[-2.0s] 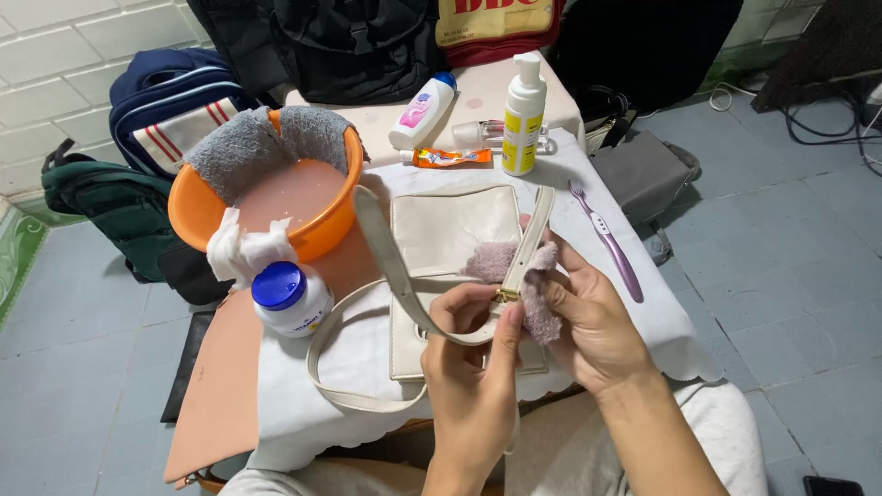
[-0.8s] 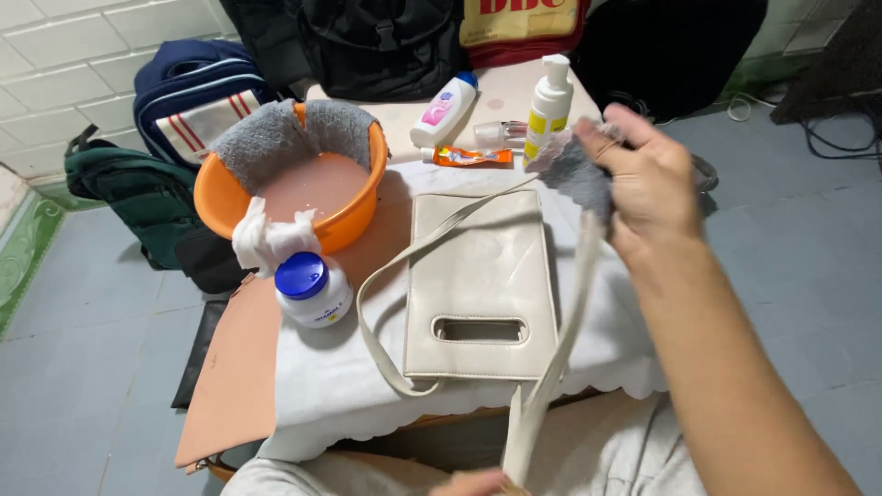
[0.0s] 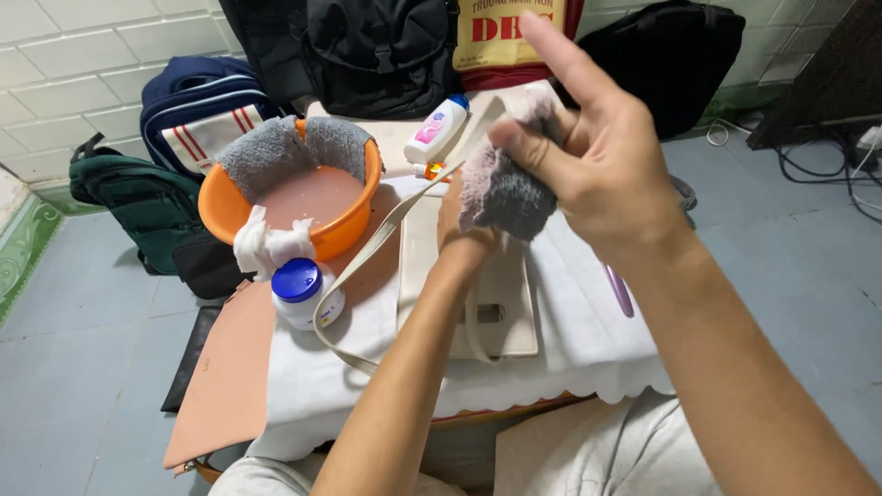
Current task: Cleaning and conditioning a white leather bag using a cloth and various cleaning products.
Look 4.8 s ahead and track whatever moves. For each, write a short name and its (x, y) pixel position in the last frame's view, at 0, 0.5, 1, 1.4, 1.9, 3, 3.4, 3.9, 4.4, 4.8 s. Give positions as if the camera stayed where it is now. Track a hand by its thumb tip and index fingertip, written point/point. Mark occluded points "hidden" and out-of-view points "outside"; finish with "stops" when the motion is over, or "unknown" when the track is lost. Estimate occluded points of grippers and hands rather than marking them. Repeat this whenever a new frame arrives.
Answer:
white leather bag with strap: (489, 276) (435, 254) (450, 278) (456, 260) (431, 231) (448, 218) (456, 221) (454, 226) (451, 233) (451, 244)
grey and pink cloth: (507, 186) (454, 289) (508, 170) (502, 154) (435, 269) (440, 327) (415, 341) (416, 341) (436, 329) (565, 414)
left hand: (511, 235)/(488, 191) (493, 364)/(478, 313) (528, 378)/(549, 409) (533, 403)/(551, 406) (460, 314)/(483, 325) (382, 318)/(431, 322) (422, 378)/(463, 386) (470, 424)/(508, 460) (430, 409)/(432, 419) (415, 301)/(429, 239)
right hand: (494, 149)/(522, 28) (450, 291)/(458, 185) (503, 108)/(517, 80) (481, 86)/(471, 53) (423, 232)/(425, 171) (412, 284)/(392, 232) (391, 310)/(384, 263) (393, 297)/(397, 247) (408, 276)/(404, 264) (519, 380)/(523, 376)

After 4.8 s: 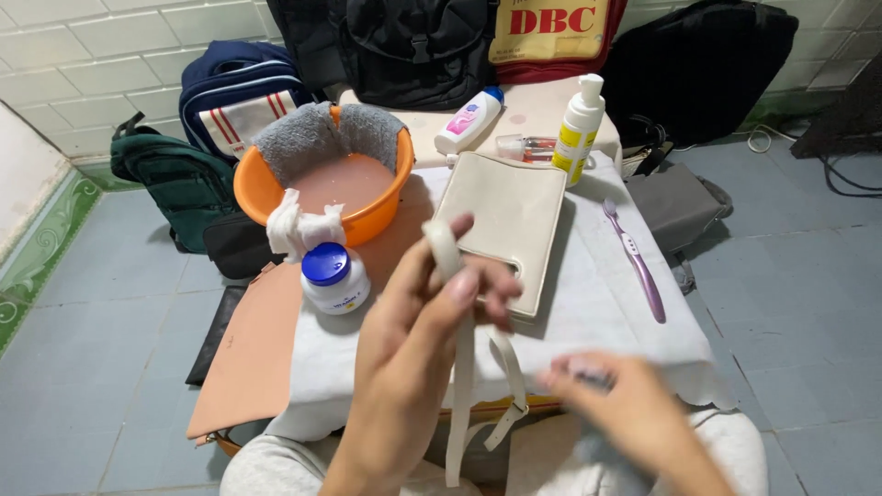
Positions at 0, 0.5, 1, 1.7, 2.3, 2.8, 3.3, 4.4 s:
white leather bag with strap: (503, 227) (500, 225) (493, 231) (493, 219) (501, 227) (520, 257) (536, 266) (525, 263)
grey and pink cloth: (595, 413) (511, 451) (548, 376) (512, 362) (571, 344) (609, 348) (672, 295) (557, 223)
left hand: (465, 284)/(478, 222) (543, 296)/(546, 266) (516, 400)/(485, 339) (487, 390)/(500, 380) (376, 248)/(408, 246) (463, 213)/(429, 242) (473, 237)/(426, 292) (462, 290)/(455, 300)
right hand: (549, 375)/(551, 371) (543, 371)/(514, 368) (532, 315)/(515, 319) (457, 280)/(445, 308) (514, 300)/(541, 330) (559, 319)/(575, 329) (649, 292)/(645, 223) (528, 278)/(525, 241)

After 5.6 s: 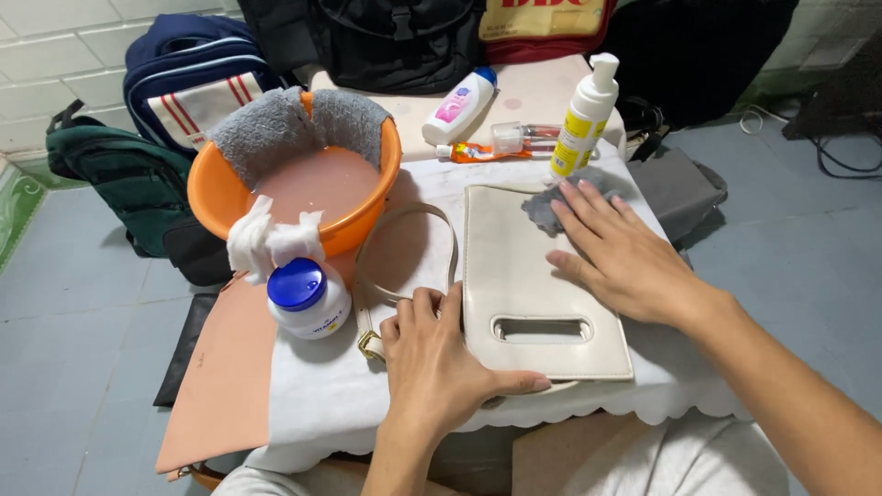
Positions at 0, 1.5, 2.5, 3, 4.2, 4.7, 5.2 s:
white leather bag with strap: (540, 276) (529, 276) (529, 261) (564, 211) (619, 297) (601, 278) (593, 203)
grey and pink cloth: (568, 200) (528, 206) (475, 129) (508, 284) (668, 187) (749, 214) (521, 292)
left hand: (548, 391)/(456, 293) (542, 383)/(460, 292) (546, 374)/(455, 277) (503, 334)/(493, 287) (533, 360)/(532, 301) (543, 336)/(533, 294) (537, 343)/(543, 312)
right hand: (553, 263)/(556, 206) (505, 230)/(500, 179) (452, 145)/(463, 134) (563, 291)/(542, 255) (766, 221)/(708, 190) (732, 226)/(774, 230) (566, 371)/(557, 347)

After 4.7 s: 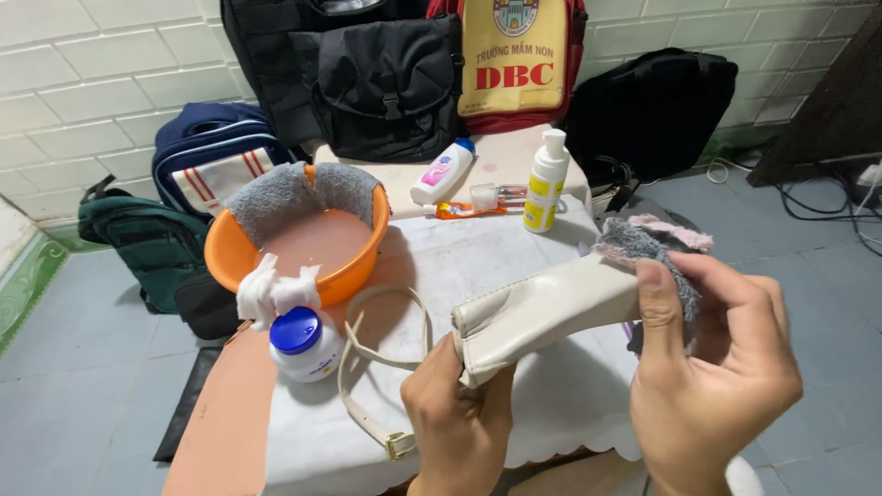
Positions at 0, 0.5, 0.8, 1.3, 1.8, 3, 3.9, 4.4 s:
white leather bag with strap: (549, 310) (537, 249) (586, 367) (582, 369) (546, 374) (535, 374) (559, 371) (565, 373)
grey and pink cloth: (655, 255) (471, 318) (619, 301) (634, 285) (568, 353) (579, 337) (629, 452) outside
left hand: (507, 362)/(495, 325) (501, 367)/(503, 340) (588, 418)/(581, 373) (612, 422)/(627, 392) (563, 445)/(565, 408) (514, 444)/(416, 347) (521, 443)/(419, 347) (521, 437)/(434, 345)
right hand: (643, 264)/(676, 266) (509, 380)/(499, 359) (657, 303)/(646, 286) (662, 273)/(674, 262) (600, 418)/(555, 374) (593, 390)/(558, 349) (615, 461)/(604, 422) (642, 412)/(649, 442)

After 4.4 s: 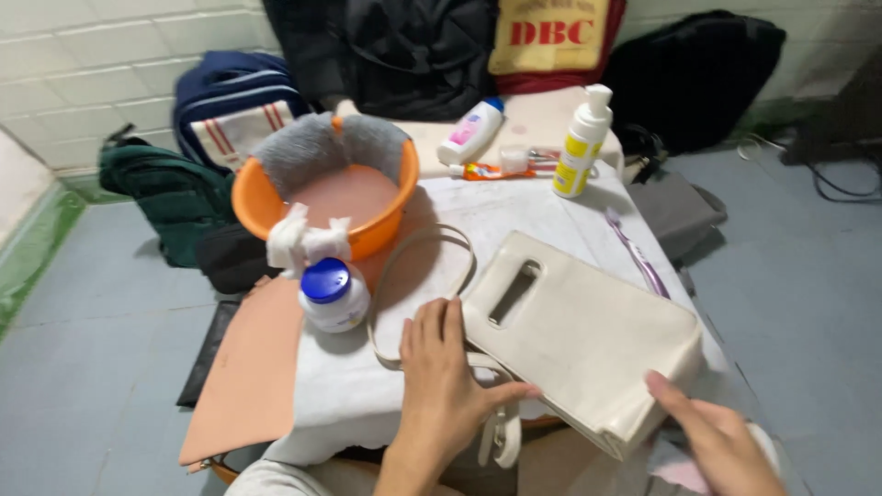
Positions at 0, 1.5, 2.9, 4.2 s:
white leather bag with strap: (586, 338) (629, 190) (547, 291) (454, 287)
grey and pink cloth: (675, 468) (630, 432) (715, 245) (321, 194)
left hand: (540, 396)/(458, 303) (514, 266)/(508, 205) (485, 246)/(493, 244) (452, 320)/(424, 290)
right hand: (660, 379)/(662, 409) (682, 341)/(636, 302) (734, 230)/(756, 190) (328, 204)/(335, 200)

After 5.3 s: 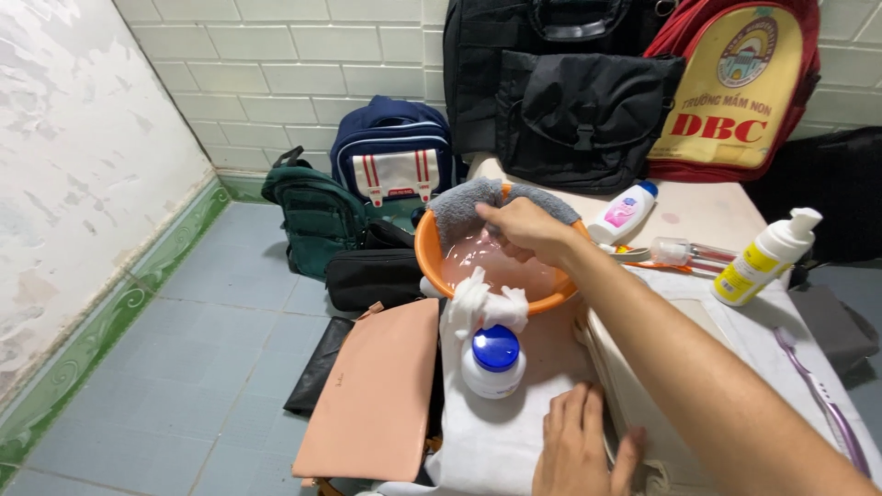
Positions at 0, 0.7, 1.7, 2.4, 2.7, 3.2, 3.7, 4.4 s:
grey and pink cloth: (499, 241) (502, 226) (510, 201) (503, 204) (511, 220) (514, 216) (525, 223) (539, 308)
right hand: (482, 205)/(488, 241) (464, 199)/(498, 235) (489, 205)/(474, 179) (482, 191)/(473, 201) (495, 164)/(512, 207) (498, 185)/(504, 216) (511, 215)/(510, 224) (548, 360)/(531, 320)

